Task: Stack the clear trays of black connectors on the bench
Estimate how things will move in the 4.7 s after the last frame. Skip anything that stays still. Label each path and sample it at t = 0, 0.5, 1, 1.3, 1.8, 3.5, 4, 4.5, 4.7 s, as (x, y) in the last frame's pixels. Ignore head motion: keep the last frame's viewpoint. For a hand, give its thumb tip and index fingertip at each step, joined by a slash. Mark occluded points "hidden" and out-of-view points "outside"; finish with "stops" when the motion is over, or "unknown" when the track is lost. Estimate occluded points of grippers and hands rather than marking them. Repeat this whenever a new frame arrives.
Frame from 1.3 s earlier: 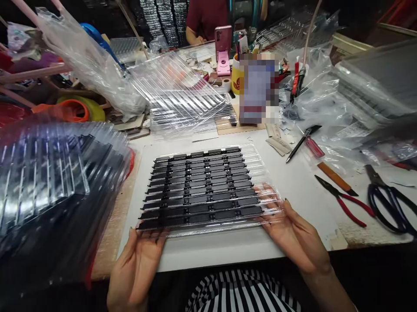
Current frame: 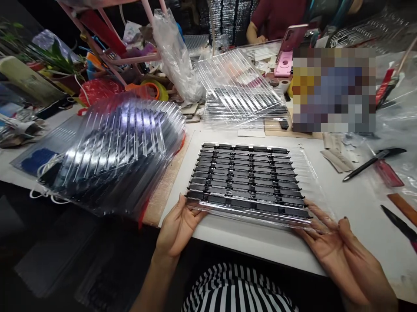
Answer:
left hand: (186, 195)/(197, 191) (186, 196)/(194, 182) (187, 195)/(200, 189) (188, 196)/(195, 180) (189, 196)/(198, 182) (188, 196)/(199, 195) (188, 197)/(199, 202) (191, 198)/(199, 199) (192, 197)/(201, 196)
right hand: (338, 213)/(309, 199) (341, 211)/(315, 199) (342, 214)/(314, 201) (344, 213)/(316, 201) (341, 212)/(319, 197) unknown

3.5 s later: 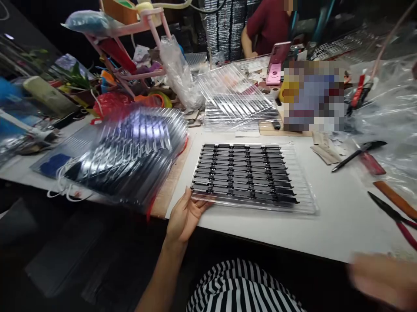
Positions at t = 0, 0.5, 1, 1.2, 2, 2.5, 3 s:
clear tray of black connectors: (249, 175) (249, 176) (246, 174) (244, 173) (250, 167) (248, 170) (241, 194)
left hand: (190, 188)/(200, 186) (190, 189)/(200, 192) (193, 189)/(200, 189) (194, 188)/(202, 187) (184, 180)/(189, 185) (187, 184)/(193, 184) (182, 201)/(182, 188)

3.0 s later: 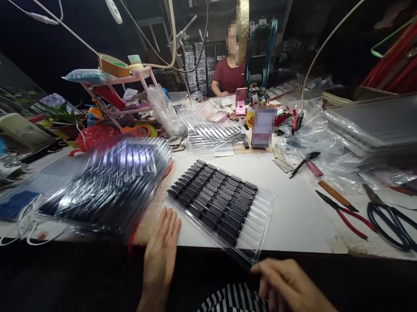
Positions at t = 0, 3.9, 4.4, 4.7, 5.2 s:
clear tray of black connectors: (220, 206) (229, 202) (222, 196) (221, 195) (227, 193)
left hand: (167, 221)/(167, 208) (193, 175)/(187, 165) (183, 173)/(178, 165) (181, 177)/(178, 171) (210, 179)/(214, 172)

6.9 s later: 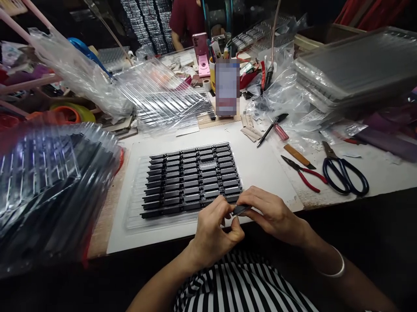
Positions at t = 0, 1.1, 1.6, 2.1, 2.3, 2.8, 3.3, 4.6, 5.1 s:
single black connector: (239, 210) (266, 195) (265, 197) (264, 200) (266, 199) (265, 198) (202, 160) hidden hidden
red-handled screwdriver: (279, 129) (279, 129) (285, 131) (330, 192) (359, 223) (371, 194) (280, 182) (273, 176) (244, 170)
left hand: (232, 217)/(239, 218) (269, 198)/(273, 193) (267, 202)/(273, 189) (268, 201)/(274, 199) (269, 202)/(272, 203) (262, 199)/(272, 183) (197, 163)/(202, 156) (153, 186)/(143, 168) (120, 202)/(118, 186)
right hand: (244, 208)/(236, 210) (325, 160)/(321, 164) (279, 129)/(283, 129) (318, 193)/(319, 175) (319, 215)/(314, 210) (337, 188)/(326, 184) (270, 181)/(267, 177) (261, 172)/(265, 159) (233, 180)/(237, 161)

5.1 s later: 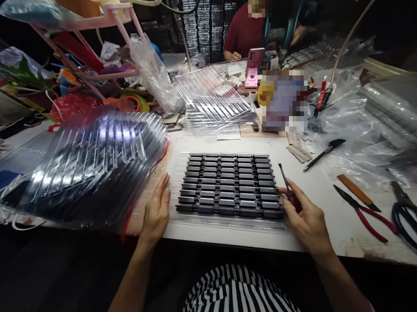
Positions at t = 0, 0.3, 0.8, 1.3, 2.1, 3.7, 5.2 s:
red-handled screwdriver: (289, 189) (297, 187) (291, 189) (297, 156) stops
empty clear ribbed tray: (101, 152) (101, 152) (101, 152) (101, 152) (101, 152) (101, 152) (119, 131)
left hand: (169, 189)/(166, 174) (182, 200)/(173, 178) (166, 184)/(164, 171) (171, 162)/(170, 153) (158, 160)/(157, 150) (158, 183)/(162, 178) (138, 176)/(142, 165)
right hand: (282, 197)/(286, 179) (290, 196)/(293, 177) (296, 194)/(291, 178) (269, 158)/(263, 151) (288, 153)/(278, 147) unknown

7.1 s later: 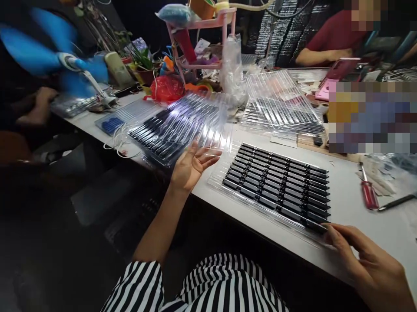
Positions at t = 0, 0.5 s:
left hand: (197, 142)/(203, 135) (218, 152)/(221, 147)
right hand: (332, 237)/(325, 229) (329, 238)/(323, 239)

